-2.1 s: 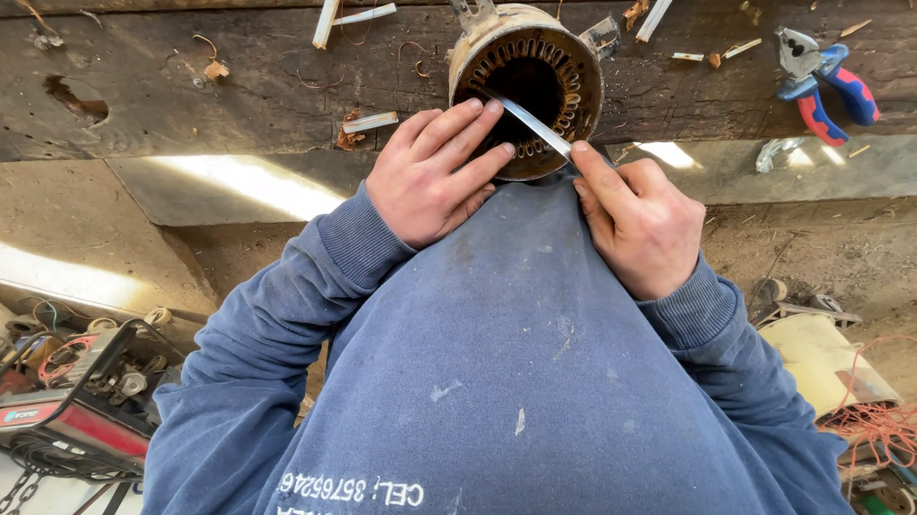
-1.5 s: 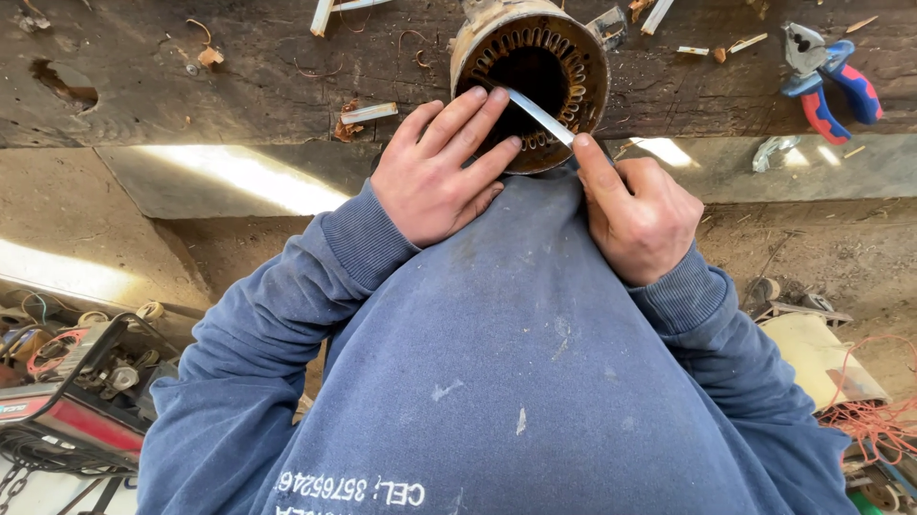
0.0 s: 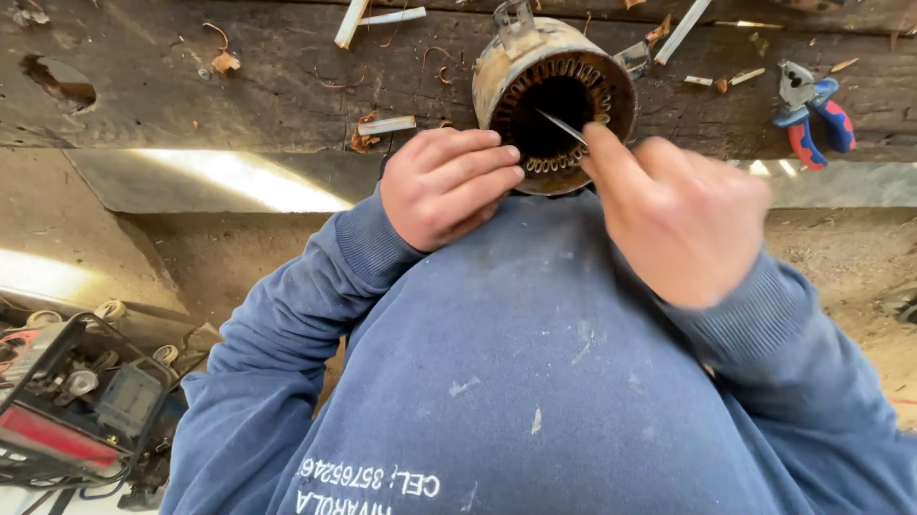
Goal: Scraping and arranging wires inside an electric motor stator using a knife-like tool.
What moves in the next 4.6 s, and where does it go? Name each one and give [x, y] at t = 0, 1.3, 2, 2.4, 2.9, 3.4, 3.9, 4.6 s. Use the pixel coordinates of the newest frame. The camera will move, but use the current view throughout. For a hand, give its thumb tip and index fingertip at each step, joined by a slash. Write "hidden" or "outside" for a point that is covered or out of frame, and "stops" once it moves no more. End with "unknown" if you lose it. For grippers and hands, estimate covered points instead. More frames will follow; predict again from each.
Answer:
knife with dark handle: [576, 134] [585, 155] [578, 150] [580, 149] [571, 148] [571, 142] [581, 150] [594, 162]
left hand: [496, 192]/[518, 169] [499, 130]/[507, 82] [485, 126]/[506, 88] [522, 169]/[554, 122] [514, 187]/[547, 153] [511, 185]/[534, 161] [515, 184]/[528, 154] [518, 189]/[529, 169]
right hand: [587, 168]/[591, 139] [609, 190]/[609, 158] [596, 191]/[595, 154] [600, 191]/[598, 148] [595, 203]/[584, 154] [596, 194]/[587, 145] [550, 138]/[553, 122] [624, 216]/[618, 177]

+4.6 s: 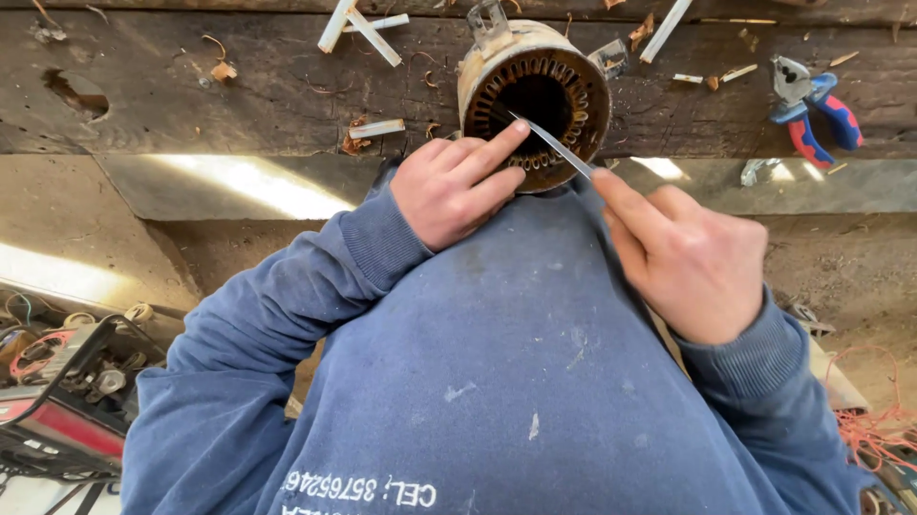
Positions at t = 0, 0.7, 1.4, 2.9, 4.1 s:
knife with dark handle: [576, 162] [558, 149] [554, 138] [568, 151] hidden
left hand: [503, 190]/[513, 171] [502, 190]/[511, 167] [505, 198]/[509, 171] [515, 195]/[539, 142] [513, 183]/[519, 158]
right hand: [609, 216]/[600, 176] [584, 191]/[574, 148] [581, 181]/[575, 146] [592, 202]/[584, 161] [540, 136]/[542, 133]

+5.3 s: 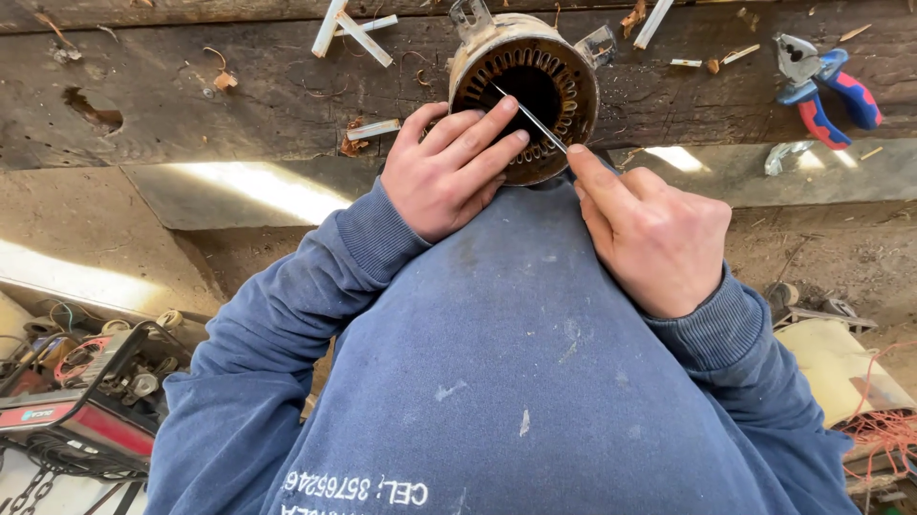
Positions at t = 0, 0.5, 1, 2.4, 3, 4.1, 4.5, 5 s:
knife with dark handle: [553, 139] [553, 139] hidden [613, 171] [612, 166] [597, 155] [618, 142] [602, 104]
electric motor stator: [523, 97] [525, 99] [525, 83] [537, 115] [537, 115] [537, 115] [537, 115] [527, 115]
left hand: [500, 174]/[521, 132] [499, 175]/[519, 134] [498, 173]/[512, 138] [470, 81]/[465, 75] [367, 59]/[387, 30] [489, 92]/[492, 81] [376, 48]/outside [468, 178]/[477, 49]
right hand: [579, 189]/[573, 149] [575, 188]/[570, 148] [544, 129]/[535, 109] [632, 201]/[640, 176] [628, 200]/[640, 171] [619, 193]/[621, 162] [627, 187]/[642, 153] [582, 171]/[594, 93]

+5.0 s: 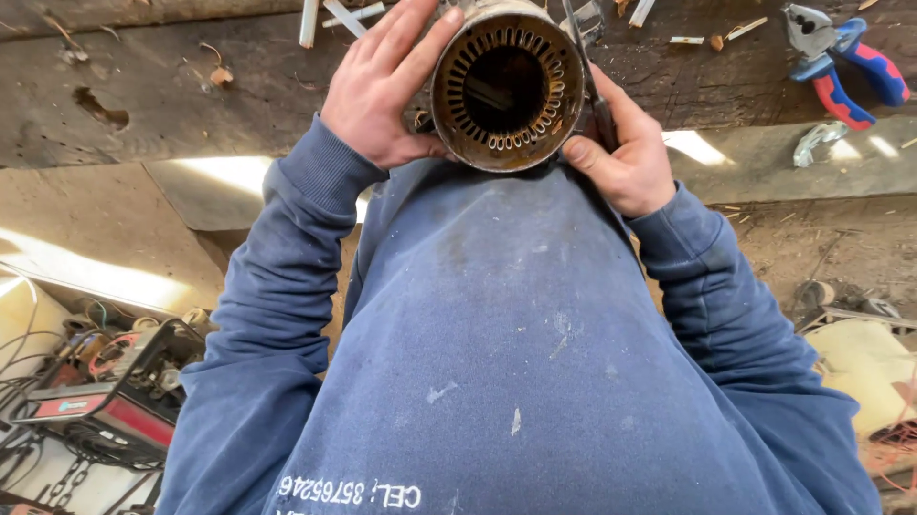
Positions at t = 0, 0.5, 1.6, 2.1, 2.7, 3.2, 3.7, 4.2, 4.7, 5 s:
knife with dark handle: [587, 72] [592, 24] [547, 120] [517, 107] [520, 106] [560, 131] [561, 141] [559, 140] [536, 131] [496, 110]
electric motor stator: [507, 86] [516, 81] [503, 76] [503, 76] [502, 79] [517, 88] [520, 98] [522, 101] [523, 96] [518, 90]
left hand: [452, 157]/[450, 17] [474, 164]/[432, 74] [496, 181]/[520, 127] [499, 181]/[516, 122] [491, 175]/[498, 141] [448, 122]/[460, 85] [446, 118]/[459, 82] [448, 114]/[455, 90] [448, 111]/[461, 80] [446, 111]/[461, 64]
right hand: [568, 145]/[580, 61] [592, 70]/[597, 4] [577, 158]/[566, 110] [564, 142]/[542, 86] [574, 153]/[556, 110] [588, 166]/[585, 131] [588, 174]/[585, 139] [583, 172]/[582, 136] [583, 182]/[559, 128] [524, 172]/[526, 116]

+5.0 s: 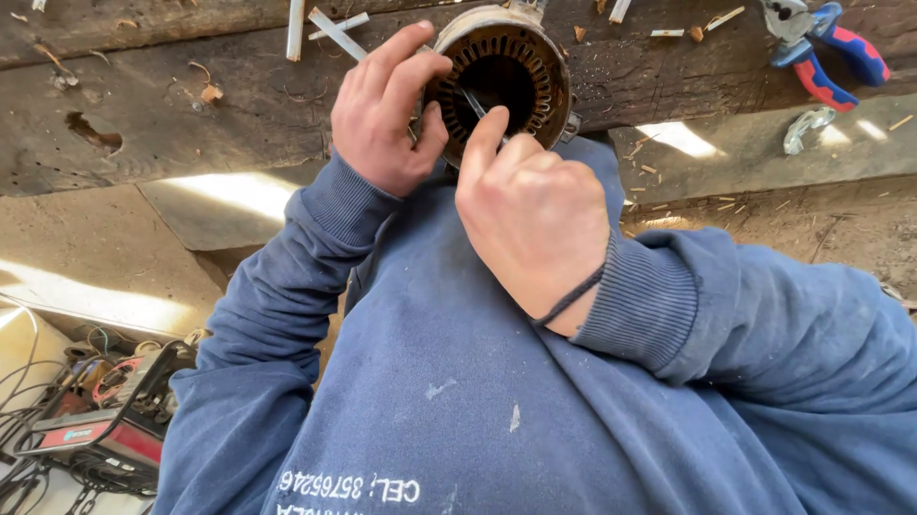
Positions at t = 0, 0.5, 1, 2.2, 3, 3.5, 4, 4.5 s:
knife with dark handle: [476, 106] [501, 122] [530, 141] [537, 120] [472, 93] [502, 113] [524, 128] [510, 122]
electric motor stator: [497, 86] [498, 63] [489, 94] [500, 86] [495, 75] [498, 87] stops
left hand: [429, 112]/[440, 64] [452, 109]/[436, 51] [442, 132]/[408, 37] [489, 174]/[494, 111] [477, 165]/[474, 149] [473, 162]/[484, 142] [471, 161]/[489, 123] [475, 159]/[489, 121]
right hand: [507, 164]/[505, 110] [437, 125]/[449, 106] [566, 190]/[560, 152] [563, 156]/[556, 117] [498, 128]/[502, 91] [548, 160]/[529, 123] [555, 171]/[549, 131] [537, 166]/[531, 122]

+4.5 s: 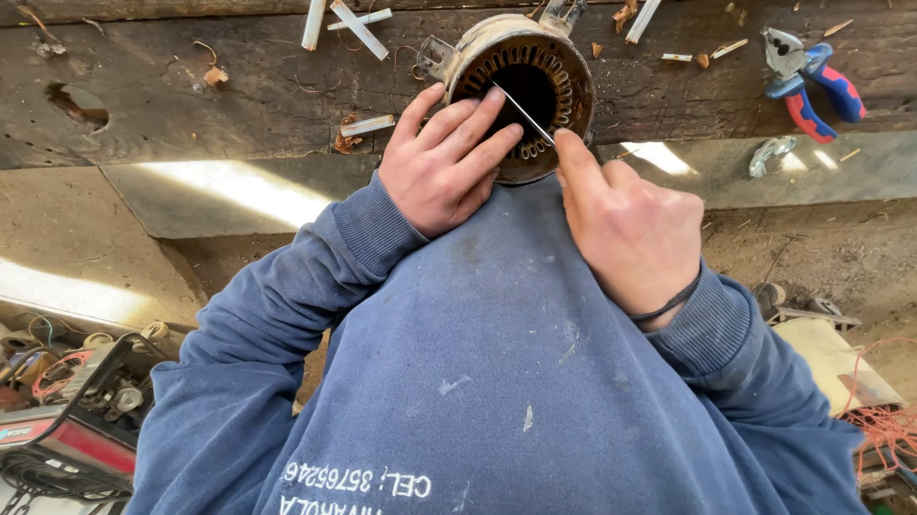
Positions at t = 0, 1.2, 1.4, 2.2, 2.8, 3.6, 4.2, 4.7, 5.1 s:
knife with dark handle: [539, 129] [640, 137] [632, 171] [582, 151] [571, 134] [566, 132] [572, 139] [577, 145] [560, 131]
electric motor stator: [520, 97] [522, 95] [526, 99] [526, 99] [531, 93] [528, 94] [533, 73] [527, 93] [525, 97]
left hand: [494, 162]/[514, 126] [494, 176]/[501, 161] [462, 131]/[487, 110] outside [513, 176]/[532, 109] [511, 177]/[533, 116] [512, 173]/[515, 130] [506, 166]/[527, 123] [503, 169]/[523, 123]
right hand: [561, 174]/[560, 131] [677, 210]/[677, 171] [667, 215]/[679, 187] [602, 194]/[606, 156] [592, 178]/[591, 129] [587, 178]/[584, 125] [546, 117]/[545, 105] [605, 194]/[600, 154] [583, 177]/[579, 133]

